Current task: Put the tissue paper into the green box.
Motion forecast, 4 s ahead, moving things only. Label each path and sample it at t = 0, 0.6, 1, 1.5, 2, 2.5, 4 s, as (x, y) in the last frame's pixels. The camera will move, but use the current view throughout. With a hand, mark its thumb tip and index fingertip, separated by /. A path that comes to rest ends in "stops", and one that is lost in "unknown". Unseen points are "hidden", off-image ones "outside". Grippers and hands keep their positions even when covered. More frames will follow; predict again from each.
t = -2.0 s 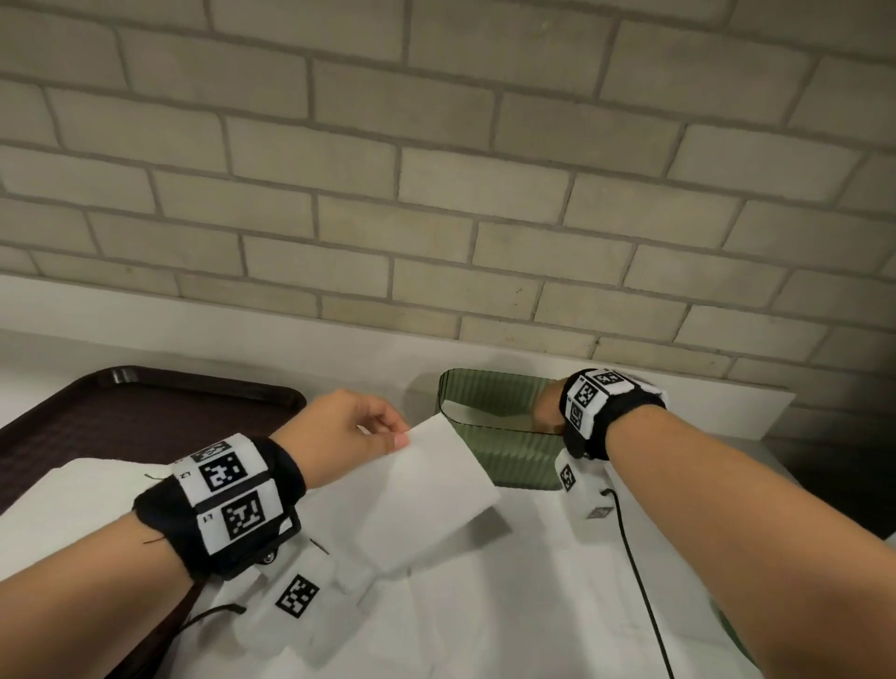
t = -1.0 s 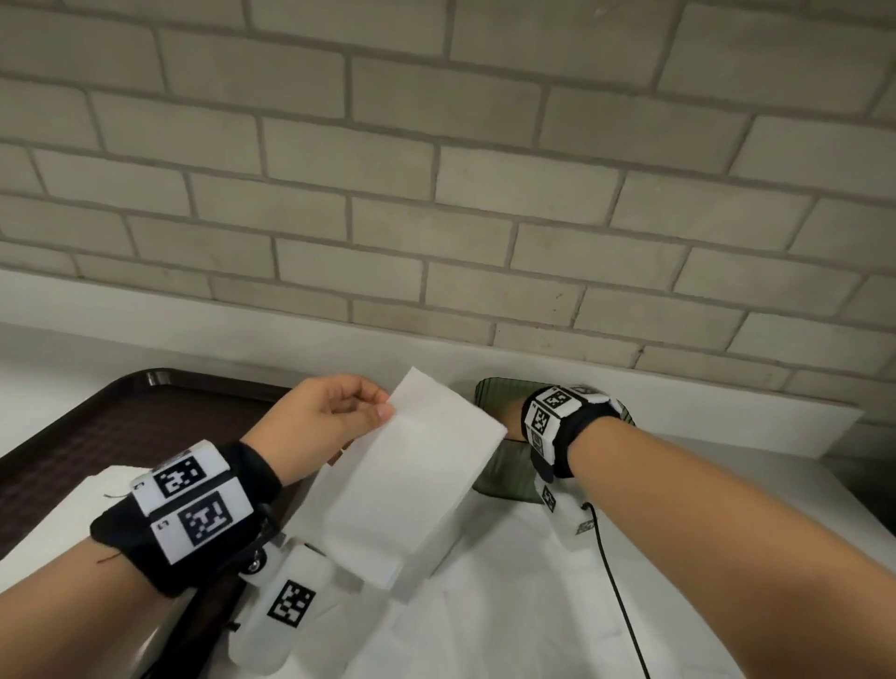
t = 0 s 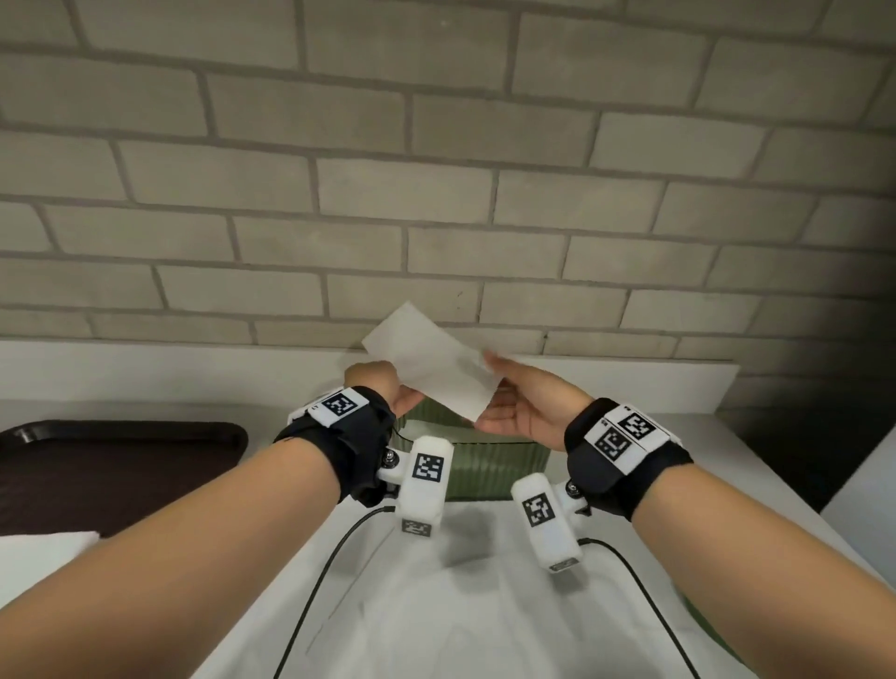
white tissue sheet: (431, 360) (459, 409) (457, 423) (451, 431) hidden hidden hidden
white tissue sheet: hidden (426, 626) (433, 623) (443, 560) (369, 470) (392, 389) (464, 389)
left hand: (401, 373)/(420, 367) (417, 615)/(404, 574) (431, 596)/(422, 578) (418, 497)/(411, 504) (339, 398)/(340, 405) (313, 347)/(323, 347) (418, 617)/(401, 570)
right hand: (480, 357)/(468, 387) (490, 401)/(500, 403) (497, 434)/(509, 418) (488, 441)/(486, 417) (464, 443)/(455, 409) (450, 355)/(439, 375) (484, 360)/(489, 357)

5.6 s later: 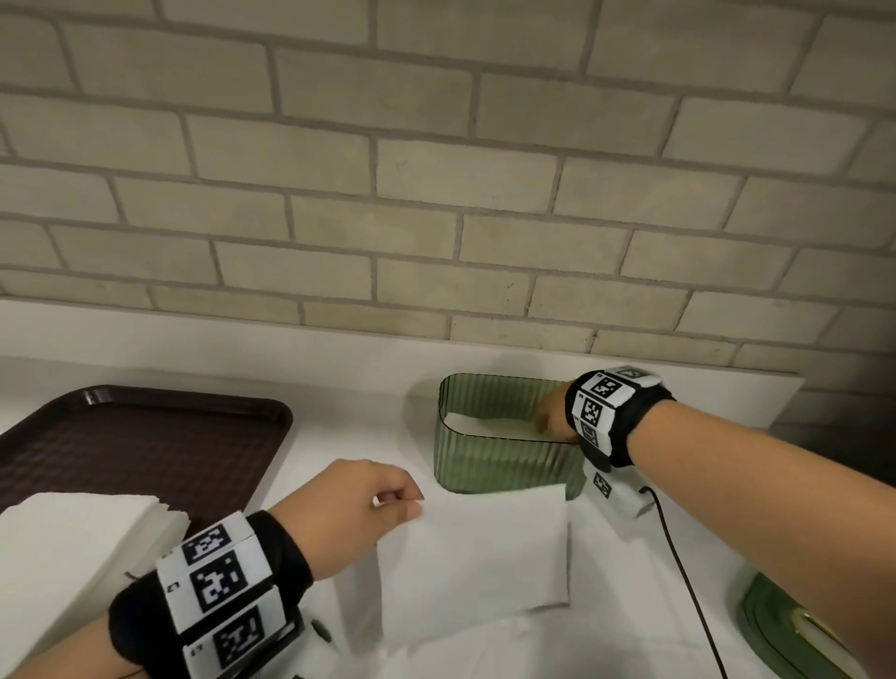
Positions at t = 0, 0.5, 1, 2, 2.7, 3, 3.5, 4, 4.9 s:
white tissue sheet: (473, 563) (416, 447) (387, 439) (383, 391) (427, 351) (481, 358) (511, 407) (529, 433) (530, 436)
left hand: (428, 495)/(422, 518) (341, 418)/(358, 438) (312, 415)/(333, 431) (303, 389)/(326, 392) (351, 343)/(374, 344) (409, 329)/(425, 330) (472, 375)/(470, 345) (484, 427)/(484, 421) (496, 435)/(481, 424)
right hand: (551, 439)/(543, 425) (507, 421)/(496, 391) (486, 423)/(493, 407) (551, 443)/(517, 430) (478, 395)/(457, 393) (543, 289)/(519, 323) (559, 404)/(545, 399) (569, 404)/(560, 374) (499, 571)/(542, 556)

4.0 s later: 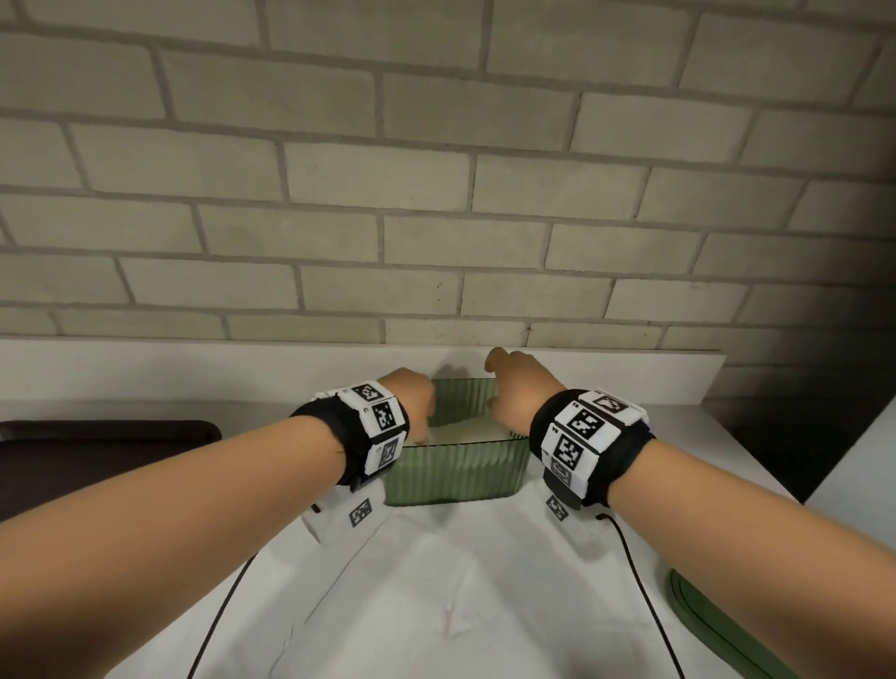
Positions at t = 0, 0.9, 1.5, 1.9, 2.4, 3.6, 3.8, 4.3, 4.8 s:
white tissue sheet: (462, 431) (467, 434) (422, 437) (422, 437) hidden hidden hidden hidden hidden
white tissue sheet: (392, 588) (391, 580) (465, 507) (481, 378) (418, 395) (443, 437) stops
white tissue sheet: hidden hidden hidden (360, 646) (360, 646) (350, 612) (319, 594) (286, 621) (333, 604)
white tissue sheet: hidden hidden hidden hidden hidden hidden (426, 632) (410, 616) (494, 594)
left hand: (419, 429)/(418, 423) (432, 436)/(420, 427) (393, 394)/(384, 395) (343, 459)/(345, 461) (380, 623)/(381, 543) (343, 523)/(341, 529) (301, 506)/(295, 516) (255, 530)/(245, 538) (270, 525)/(254, 535)
right hand: (499, 398)/(492, 370) (435, 574)/(476, 553) (514, 486)/(515, 495) (511, 337)/(500, 338) (481, 393)/(480, 389) (461, 418)/(458, 421) (441, 589)/(463, 563) (428, 585)/(458, 594) (541, 563)/(568, 568)

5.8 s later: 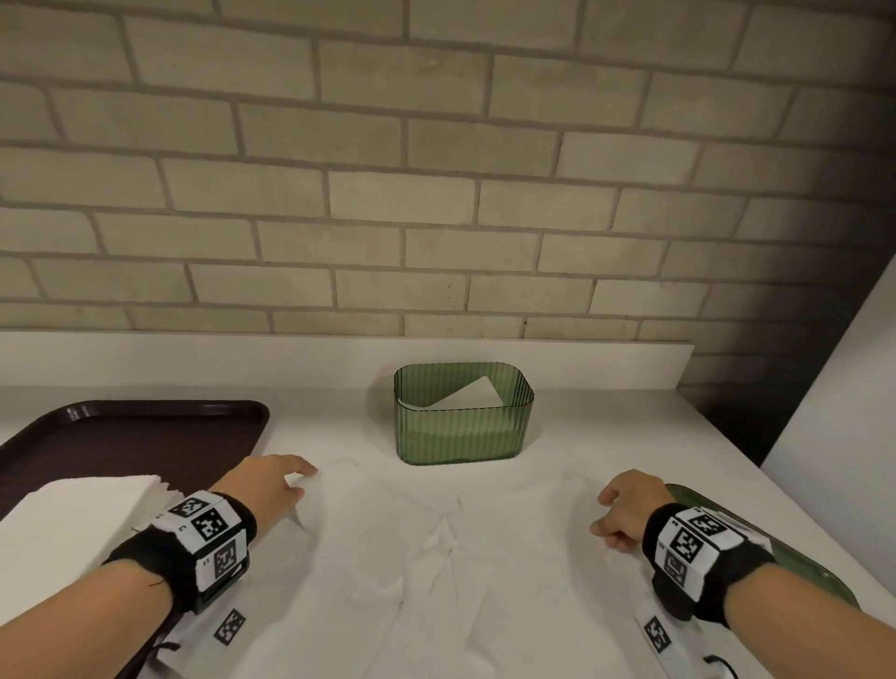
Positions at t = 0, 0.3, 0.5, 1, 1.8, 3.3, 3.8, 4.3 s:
white tissue sheet: (361, 521) (369, 522) (368, 523) (368, 425) (351, 436) hidden hidden hidden
white tissue sheet: (546, 539) (541, 537) (538, 529) (526, 431) (464, 371) hidden hidden hidden
left hand: (297, 486)/(314, 471) (306, 488)/(317, 480) (315, 483)/(315, 485) (317, 374)/(315, 376) (263, 441)/(276, 440) unknown
right hand: (599, 535)/(605, 511) (575, 508)/(595, 510) (577, 508)/(593, 504) (572, 394)/(573, 391) (509, 358)/(507, 358) (525, 445)/(520, 454) (522, 440)/(519, 449) (526, 439)/(522, 447)

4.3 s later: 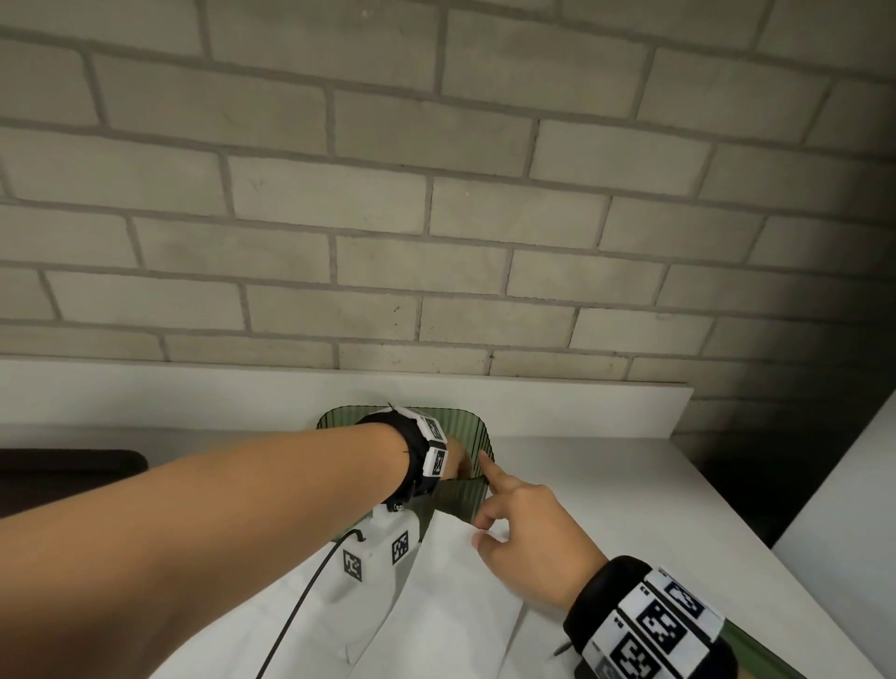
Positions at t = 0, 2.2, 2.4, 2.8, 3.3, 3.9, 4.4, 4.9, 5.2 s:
white tissue sheet: hidden (431, 470) (345, 473) (345, 473) (345, 473) hidden hidden hidden hidden
white tissue sheet: (445, 605) (447, 602) (437, 529) (441, 419) (390, 384) (400, 451) (375, 462) (383, 467) (406, 467)
left hand: (452, 474)/(451, 470) (400, 467)/(379, 475) (380, 421)/(373, 430) (220, 569)/(215, 544) (224, 627)/(209, 589) (220, 630)/(201, 588) (222, 628)/(202, 588) (223, 623)/(205, 589) (221, 624)/(199, 597)
right hand: (475, 528)/(470, 539) (484, 512)/(488, 532) (494, 456)/(498, 474) (491, 406)/(487, 398) (423, 382)/(415, 366) (455, 450)/(462, 441) (398, 470)/(408, 441) (433, 468)/(413, 453) (477, 475)/(462, 445)

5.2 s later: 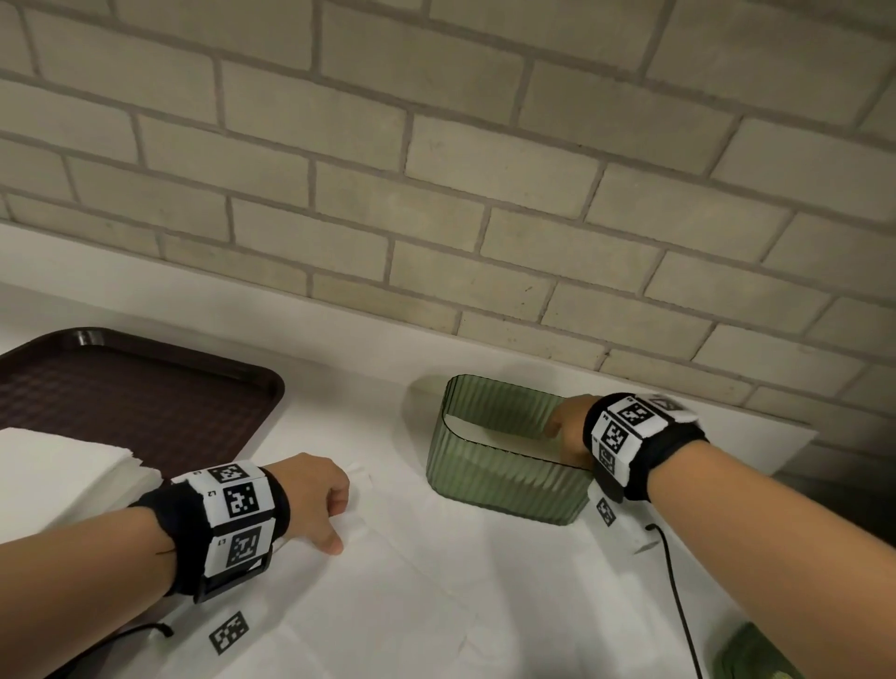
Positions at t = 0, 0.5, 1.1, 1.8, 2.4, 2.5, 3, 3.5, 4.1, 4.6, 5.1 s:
white tissue sheet: (343, 574) (337, 578) (332, 566) (544, 422) (533, 432) (528, 436) (527, 443) (514, 439) stops
white tissue sheet: hidden hidden (555, 643) (555, 643) (555, 643) (555, 643) (555, 643) (600, 559) (593, 393) (612, 404) (609, 405)
left hand: (348, 538)/(338, 511) (349, 542)/(341, 516) (346, 487)/(347, 477) (498, 372)/(479, 361) (495, 419)/(481, 398) (483, 419)/(477, 391) (475, 438)/(464, 409) (396, 379)/(368, 394) (479, 388)/(480, 393) unknown
right hand: (575, 466)/(558, 433) (538, 431)/(542, 413) (565, 644)/(560, 581) (574, 616)/(571, 552) (576, 616)/(572, 549) (578, 616)/(574, 549) (580, 613)/(581, 549) (636, 497)/(641, 514) (657, 393)/(644, 394) (667, 396)/(656, 404) (663, 393)/(651, 396)

